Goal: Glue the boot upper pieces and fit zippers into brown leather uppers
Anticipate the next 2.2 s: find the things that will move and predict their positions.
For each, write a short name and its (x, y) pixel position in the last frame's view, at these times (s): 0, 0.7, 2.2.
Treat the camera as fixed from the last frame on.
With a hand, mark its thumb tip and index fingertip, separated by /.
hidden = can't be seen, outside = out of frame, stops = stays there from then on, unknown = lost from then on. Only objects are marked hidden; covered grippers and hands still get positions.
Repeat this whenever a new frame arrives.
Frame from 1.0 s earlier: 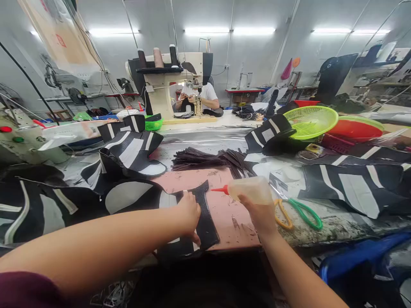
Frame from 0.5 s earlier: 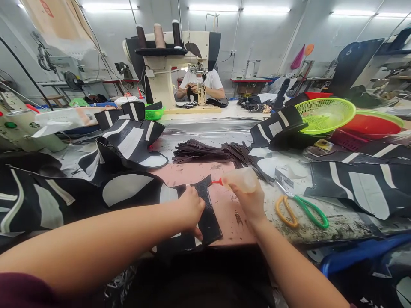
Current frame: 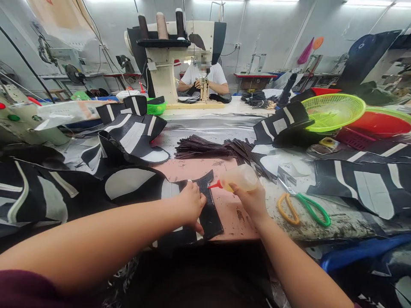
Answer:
glue bottle with red nozzle: (238, 179) (256, 205) (239, 189)
right hand: (231, 182)/(238, 176) (249, 208)/(255, 200) (230, 193)/(240, 183)

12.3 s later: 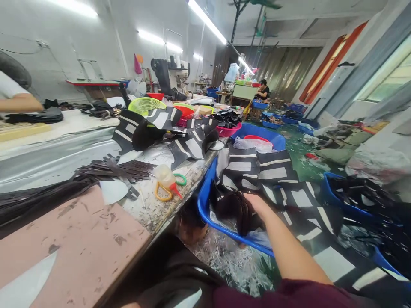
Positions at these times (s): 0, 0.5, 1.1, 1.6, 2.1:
brown boot upper with black lining: (234, 208) (248, 162) outside outside outside
right hand: (246, 192)/(242, 196) (234, 117)/(239, 130) outside (74, 303)/(79, 301) (83, 307)/(92, 296)

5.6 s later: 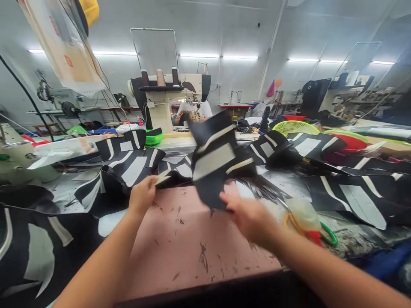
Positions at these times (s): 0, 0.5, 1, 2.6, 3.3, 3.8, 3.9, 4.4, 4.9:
brown boot upper with black lining: (217, 161) (197, 230) (200, 244) (197, 191) (200, 194) (203, 207) stops
white half-moon toe stiffener: (162, 180) (144, 155) (149, 182) (309, 235) (222, 236) (224, 241) stops
left hand: (153, 185)/(158, 180) (131, 161)/(130, 156) (140, 187)/(138, 186) (193, 201)/(186, 176) (225, 263)/(226, 237) unknown
right hand: (233, 211)/(223, 204) (214, 246)/(204, 233) (197, 233)/(193, 220) (320, 228)/(318, 221) (241, 224)/(231, 221) (235, 239)/(236, 246) (233, 242)/(235, 250) stops

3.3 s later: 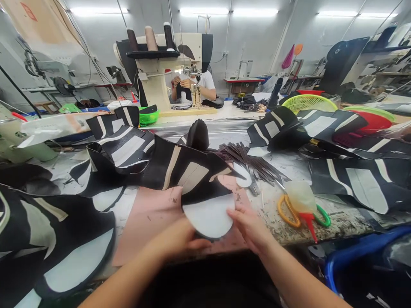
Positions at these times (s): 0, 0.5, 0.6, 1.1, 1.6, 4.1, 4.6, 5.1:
brown boot upper with black lining: (189, 175) (194, 189) (194, 186) (195, 188) (194, 188) hidden (146, 146) hidden
white half-moon toe stiffener: (209, 216) (212, 220) (210, 221) (211, 221) (211, 221) hidden (187, 174) hidden
right hand: (228, 206)/(220, 203) (223, 219)/(224, 225) stops

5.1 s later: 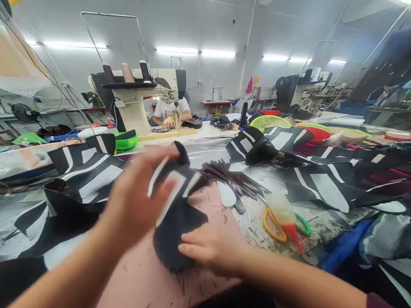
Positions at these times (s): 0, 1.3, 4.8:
brown boot upper with black lining: (177, 205) (167, 212) (163, 129)
white half-moon toe stiffener: (226, 194) (284, 219) hidden
left hand: (168, 177)/(169, 148) (191, 271)/(196, 273) (173, 214)/(178, 193)
right hand: (192, 251)/(184, 245) (286, 214)/(281, 224) (232, 169)/(234, 166)

